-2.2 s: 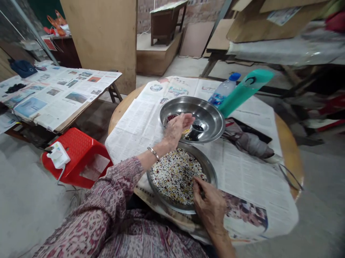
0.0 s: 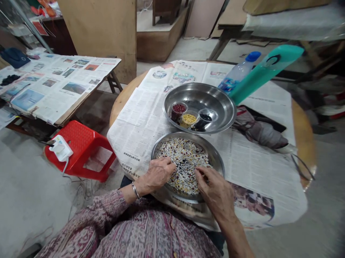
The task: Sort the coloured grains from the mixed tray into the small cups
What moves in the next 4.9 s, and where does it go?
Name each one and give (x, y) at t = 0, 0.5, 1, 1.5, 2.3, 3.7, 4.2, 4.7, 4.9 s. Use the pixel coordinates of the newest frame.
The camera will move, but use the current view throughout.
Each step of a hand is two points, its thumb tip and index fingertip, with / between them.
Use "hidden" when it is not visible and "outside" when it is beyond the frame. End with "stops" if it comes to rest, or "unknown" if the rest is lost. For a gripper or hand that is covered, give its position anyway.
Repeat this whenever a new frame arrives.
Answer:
left hand: (174, 169)/(171, 171) (176, 175)/(174, 177) (178, 167)/(182, 167) (184, 169)/(192, 173) (182, 173)/(188, 171) (172, 168)/(174, 166) (169, 171)/(171, 169) (177, 169)/(185, 170) (171, 167)/(175, 163)
right hand: (195, 171)/(194, 168) (193, 176)/(189, 172) (203, 176)/(199, 170) (202, 178)/(197, 175) (204, 183)/(200, 179) (188, 180)/(186, 180) (184, 177)/(183, 179) (189, 174)/(187, 172) (185, 176)/(182, 175)

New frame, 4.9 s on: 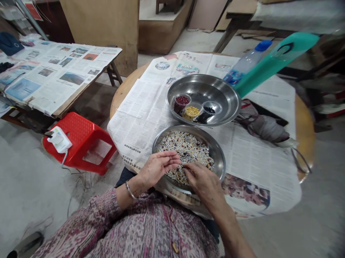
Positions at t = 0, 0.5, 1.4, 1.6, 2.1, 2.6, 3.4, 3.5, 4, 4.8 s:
left hand: (173, 159)/(177, 155) (171, 155)/(179, 156) (177, 156)/(181, 153) (173, 155)/(178, 152) (176, 155)/(180, 154) (176, 160)/(182, 158) (177, 160)/(184, 159) (178, 161)/(185, 160) (178, 165)/(186, 164) (168, 173)/(171, 169)
right hand: (186, 168)/(182, 167) (190, 166)/(189, 166) (196, 170)/(193, 170) (184, 170)/(180, 170) (193, 168)/(190, 167) (197, 168)/(198, 173) (201, 165)/(199, 165) (200, 165)/(201, 167) (191, 162)/(189, 159) (172, 148)/(168, 147)

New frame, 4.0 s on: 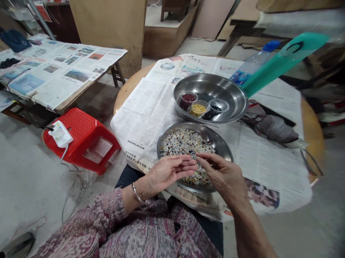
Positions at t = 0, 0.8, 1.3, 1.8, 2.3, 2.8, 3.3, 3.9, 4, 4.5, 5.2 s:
left hand: (184, 160)/(193, 159) (173, 169)/(177, 164) (174, 168)/(178, 163) (175, 164)/(182, 160) (178, 114)/(182, 117) (197, 77)/(203, 87) (201, 96)/(205, 103) (158, 140)/(165, 133) (158, 141)/(165, 133) (159, 141)/(164, 134) (159, 140)/(163, 136)
right hand: (198, 158)/(195, 155) (177, 145)/(173, 144) (176, 146)/(173, 148) (192, 149)/(191, 154) (202, 159)/(198, 156) (201, 162)/(197, 159) (205, 159)/(200, 155) (171, 159)/(170, 160) (182, 159)/(181, 158) (200, 153)/(198, 155) (199, 106)/(195, 108)

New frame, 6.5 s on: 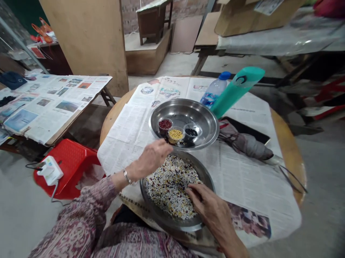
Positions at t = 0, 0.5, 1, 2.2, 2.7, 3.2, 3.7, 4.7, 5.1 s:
left hand: (168, 148)/(171, 152) (167, 175)/(171, 176) (163, 179)/(167, 180) (163, 204)/(164, 196) (175, 176)/(177, 170) (169, 210)/(171, 212) (156, 174)/(161, 172) (175, 147)/(171, 143) (172, 151)/(169, 148)
right hand: (189, 190)/(187, 188) (186, 179)/(182, 175) (191, 168)/(191, 169) (172, 194)/(171, 198) (181, 184)/(177, 180) (184, 199)/(181, 200) (168, 195)/(165, 187) (189, 190)/(186, 184) (188, 190)/(187, 184)

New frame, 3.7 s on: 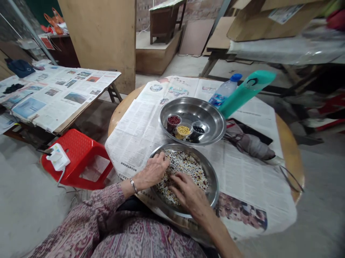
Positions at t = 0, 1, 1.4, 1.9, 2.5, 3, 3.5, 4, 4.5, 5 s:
left hand: (162, 166)/(167, 164) (183, 141)/(179, 137) (180, 145)/(176, 142) (179, 137)/(187, 126) (171, 128)/(179, 119) (175, 120)/(178, 118) (167, 127)/(182, 120) (171, 128)/(181, 118) (174, 119)/(174, 122) (169, 183)/(166, 186)
right hand: (173, 185)/(170, 178) (193, 182)/(191, 176) (193, 181)/(191, 176) (193, 181)/(191, 176) (194, 181)/(191, 176) (194, 181)/(191, 176) (194, 181)/(192, 176) (194, 181)/(191, 175) (194, 181)/(192, 176) (186, 182)/(188, 173)

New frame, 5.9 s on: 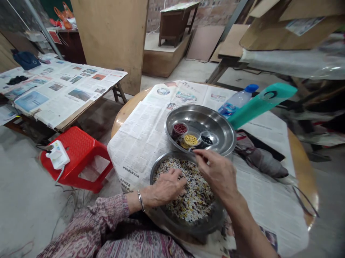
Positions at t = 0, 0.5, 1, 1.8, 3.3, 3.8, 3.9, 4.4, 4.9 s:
left hand: (185, 191)/(183, 184) (172, 187)/(177, 188) (170, 188)/(176, 186) (183, 210)/(185, 209) unknown
right hand: (197, 154)/(192, 152) (192, 136)/(190, 138) (180, 193)/(177, 194) (193, 196)/(187, 195) (188, 204)/(187, 199) (184, 203)/(181, 196) (172, 201)/(169, 194) (197, 187)/(191, 181) (192, 217)/(186, 222)

